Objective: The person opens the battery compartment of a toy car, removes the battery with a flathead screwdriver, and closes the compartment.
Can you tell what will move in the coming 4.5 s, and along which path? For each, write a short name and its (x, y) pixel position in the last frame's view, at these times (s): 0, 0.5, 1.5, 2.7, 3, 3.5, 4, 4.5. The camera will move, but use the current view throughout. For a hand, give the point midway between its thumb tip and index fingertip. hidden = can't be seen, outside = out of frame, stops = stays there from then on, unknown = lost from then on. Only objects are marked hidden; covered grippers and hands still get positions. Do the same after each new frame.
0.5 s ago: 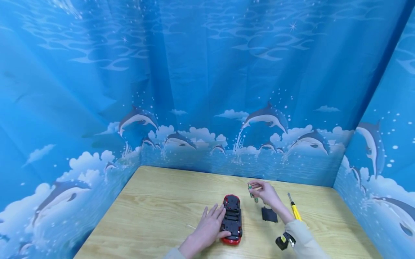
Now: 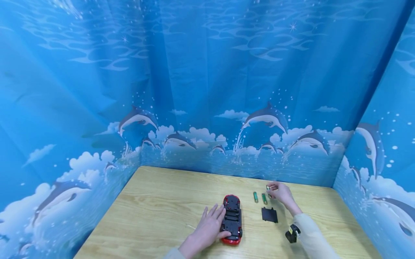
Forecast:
green AA battery: (268, 192) (273, 198) stops
black battery cover: (269, 214) (269, 214) (269, 214) (269, 214) (269, 215) (270, 216) (265, 209) (255, 203)
right hand: (268, 190) (272, 198) (274, 193) (269, 208) (268, 213) (269, 214) (267, 205) (255, 200)

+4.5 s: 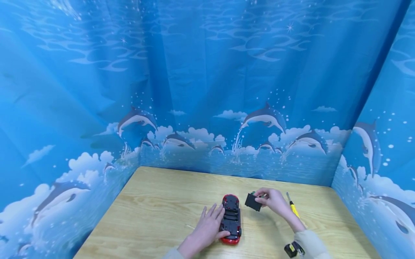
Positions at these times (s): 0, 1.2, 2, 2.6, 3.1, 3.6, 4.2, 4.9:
black battery cover: (254, 202) (232, 212) (231, 213) (231, 213) stops
right hand: (254, 199) (231, 209) (230, 209) (231, 211) (231, 211) (234, 209) (232, 213) (232, 217)

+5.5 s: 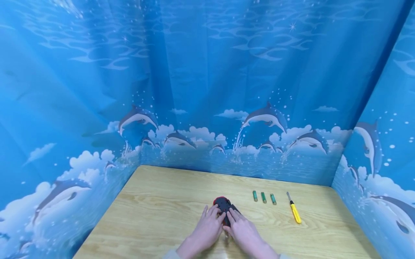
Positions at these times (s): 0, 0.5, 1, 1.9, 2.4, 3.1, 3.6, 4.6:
red toy car: (229, 215) (232, 213) (229, 211) (235, 199) (232, 195) (228, 209) (226, 214) (226, 215)
left hand: (224, 220) (222, 219) (222, 210) (222, 201) (224, 193) (221, 204) (220, 208) (220, 210)
right hand: (225, 221) (228, 218) (232, 215) (235, 197) (239, 193) (235, 207) (235, 212) (246, 206)

